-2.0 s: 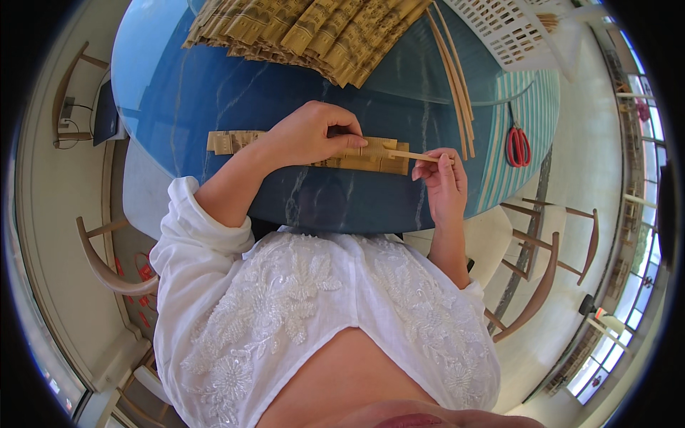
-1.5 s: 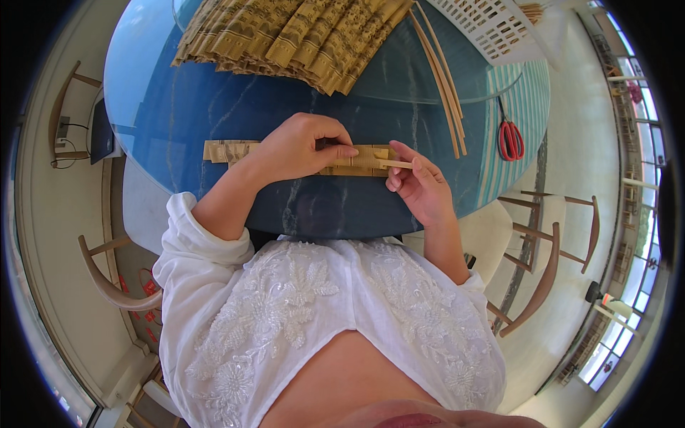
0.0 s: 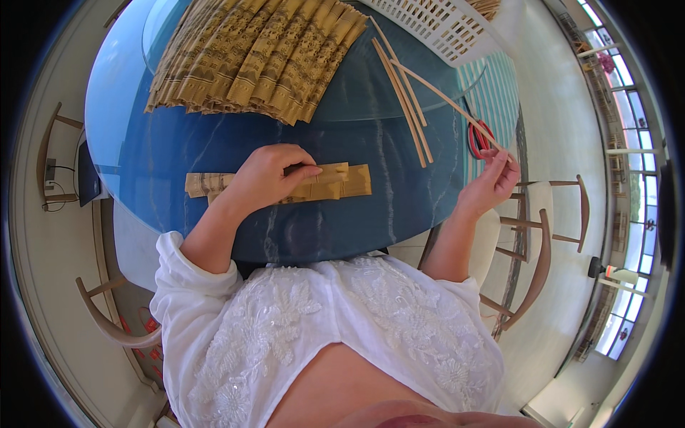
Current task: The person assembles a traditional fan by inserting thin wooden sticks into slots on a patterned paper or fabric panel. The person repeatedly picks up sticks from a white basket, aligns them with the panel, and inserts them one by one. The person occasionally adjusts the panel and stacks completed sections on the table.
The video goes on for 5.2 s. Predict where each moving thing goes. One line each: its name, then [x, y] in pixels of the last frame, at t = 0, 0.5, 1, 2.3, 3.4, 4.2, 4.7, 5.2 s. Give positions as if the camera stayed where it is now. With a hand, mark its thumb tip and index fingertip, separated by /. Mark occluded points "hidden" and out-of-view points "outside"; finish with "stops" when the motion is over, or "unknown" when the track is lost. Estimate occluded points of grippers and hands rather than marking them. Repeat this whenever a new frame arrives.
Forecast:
patterned tan paper sleeve: [316, 174] [304, 175] [304, 178] [230, 182] [226, 181] [323, 167] [351, 167] [360, 168]
thin wooden stick: [454, 105] [447, 208] [390, 180] [385, 181] [356, 180] hidden hidden hidden
left hand: [315, 171]/[311, 167] [315, 169]/[309, 166] [314, 169]/[311, 165] [322, 181]/[316, 176] [317, 179]/[314, 174] [299, 175]/[294, 167] [301, 176]/[297, 169] [303, 185]/[298, 175]
right hand: [505, 154]/[500, 150] [474, 175]/[462, 170] [407, 188]/[405, 172] [444, 184]/[440, 180] [389, 173]/[376, 168] [405, 165]/[391, 155] [434, 161]/[420, 163] [435, 158]/[422, 158]

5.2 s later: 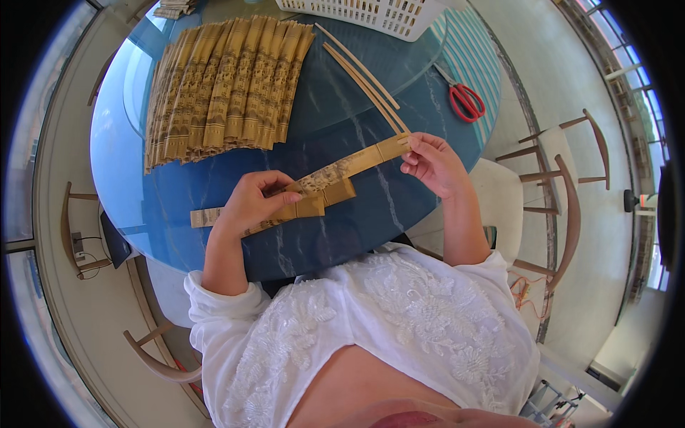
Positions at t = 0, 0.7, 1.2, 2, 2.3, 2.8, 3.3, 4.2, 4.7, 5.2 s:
patterned tan paper sleeve: [342, 169] [382, 160] [376, 154] [280, 74] [227, 79] [213, 83] hidden hidden hidden hidden
patterned tan paper sleeve: hidden hidden hidden [253, 224] [253, 224] [253, 224] [230, 216] stops
thin wooden stick: [360, 64] [360, 64] [360, 64] [360, 64] [360, 64] [360, 64] [360, 64] [407, 35] [398, 155] [398, 170]
left hand: [298, 200]/[293, 191] [310, 212]/[315, 201] [310, 202]/[315, 194] [268, 158]/[272, 142] [239, 156]/[252, 152] [290, 170]/[284, 170] [312, 213]/[305, 191] [311, 203]/[308, 180] [312, 200]/[312, 189] [312, 200]/[310, 193]
right hand: [414, 137]/[402, 141] [458, 115]/[436, 115] [454, 112]/[434, 110] [280, 137]/[280, 134] [222, 109]/[232, 121] [222, 102]/[244, 106] [403, 93]/[414, 92] [450, 87]/[450, 88] [491, 140]/[490, 138] [483, 146]/[484, 142]

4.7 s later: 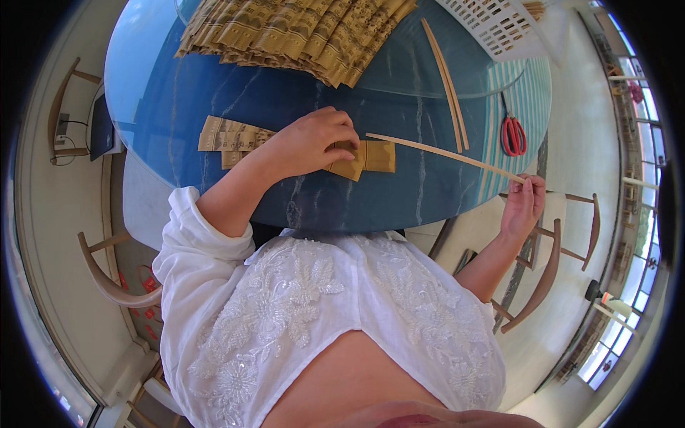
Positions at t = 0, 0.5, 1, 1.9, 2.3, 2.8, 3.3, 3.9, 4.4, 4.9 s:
patterned tan paper sleeve: [268, 139] [268, 139] [263, 145] [300, 140] [308, 138] [314, 134] [319, 133] [313, 128] [307, 126] [306, 128]
thin wooden stick: [449, 154] [442, 167] [438, 163] [415, 143] [387, 149] hidden hidden hidden hidden hidden
thin wooden stick: [451, 83] [451, 83] [451, 83] [451, 83] [451, 83] [451, 83] [451, 83] [450, 84] [465, 132] [462, 150]
left hand: [349, 158]/[352, 147] [349, 158]/[350, 150] [352, 153]/[351, 145] [344, 131]/[343, 129] [350, 136]/[350, 132] [351, 138]/[350, 134] [347, 132]/[346, 129] [348, 127]/[344, 123] stops
right hand: [528, 181]/[528, 179] [519, 183]/[521, 181] [513, 180]/[516, 177] [453, 147]/[454, 148] [392, 155]/[395, 153] [397, 157]/[395, 146] [444, 134]/[447, 131] [467, 136]/[463, 137] [546, 176]/[540, 169] [543, 174]/[537, 167]

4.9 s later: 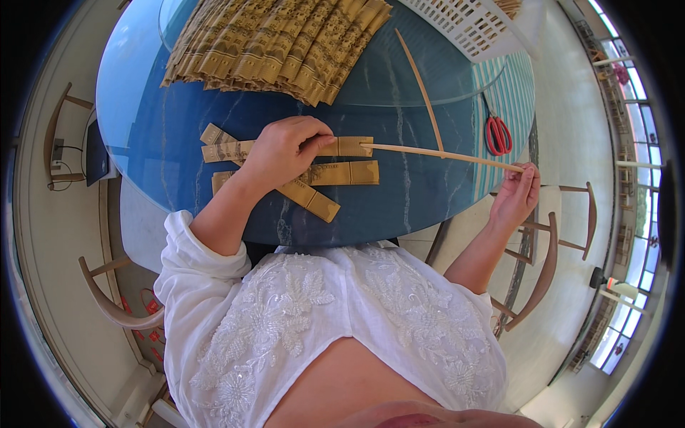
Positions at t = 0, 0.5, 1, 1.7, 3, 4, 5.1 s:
patterned tan paper sleeve: [287, 149] [286, 146] [286, 148] [288, 152] [294, 149] outside hidden
thin wooden stick: [445, 155] [413, 144] [368, 145] [366, 143] hidden hidden hidden
left hand: [329, 139]/[328, 137] [326, 136]/[325, 134] [328, 139]/[326, 136] [330, 139]/[329, 137] [342, 146]/[339, 136] [244, 25]/[239, 4] [270, 198]/[280, 173]
right hand: [529, 170]/[522, 164] [465, 147]/[457, 134] [371, 151]/[371, 131] [364, 153]/[373, 128] [383, 143]/[388, 137] [401, 137]/[404, 123] [437, 142]/[454, 123]

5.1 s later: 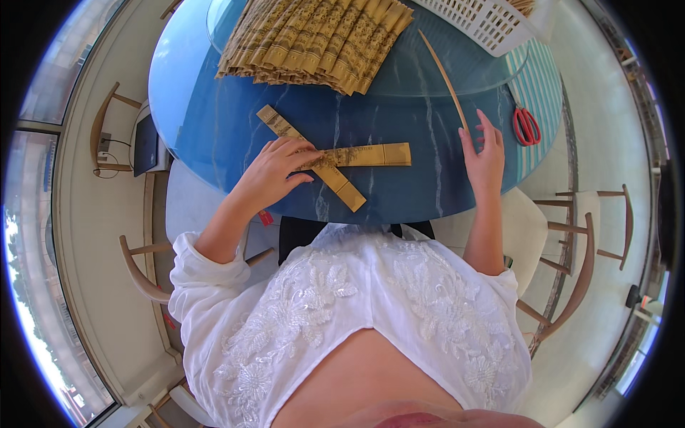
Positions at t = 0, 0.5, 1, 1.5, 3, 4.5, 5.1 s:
patterned tan paper sleeve: [312, 159] [279, 145] [330, 160] [330, 163] [335, 159] [293, 147] [282, 140]
thin wooden stick: [448, 86] [486, 94] [479, 146] [469, 155] [458, 155] [412, 158] [391, 169]
left hand: [310, 178]/[319, 155] [317, 163]/[321, 150] [357, 168]/[356, 152] [374, 171]/[386, 147] [387, 157]/[384, 151] [332, 152]/[342, 152] [327, 154]/[336, 148]
right hand: [464, 130]/[478, 112] [518, 140]/[516, 128] [559, 167]/[545, 157] [547, 160]/[534, 154] [522, 148]/[509, 147] [442, 160]/[423, 155] [421, 172]/[407, 164]

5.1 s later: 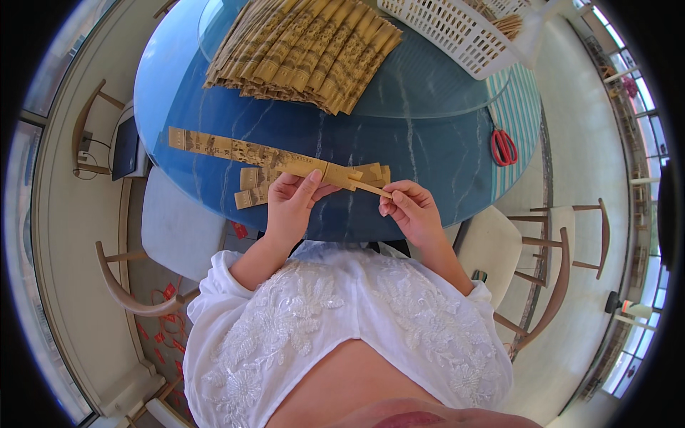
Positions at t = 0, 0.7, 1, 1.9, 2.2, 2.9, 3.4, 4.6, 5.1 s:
patterned tan paper sleeve: [268, 156] [289, 161] [286, 159] [264, 142] [264, 149] [258, 151] [259, 148] [258, 133] [255, 133]
thin wooden stick: hidden hidden hidden hidden hidden hidden hidden [445, 201] [402, 134]
left hand: [310, 173]/[319, 167] [331, 178]/[343, 174] unknown
right hand: [400, 193]/[387, 185] [379, 191]/[368, 178] [376, 184]/[365, 172] [460, 6]/[458, 5] [450, 12]/[455, 23] [457, 16]/[463, 25] [467, 4]/[473, 9] [455, 139]/[443, 158] [427, 144]/[419, 128]

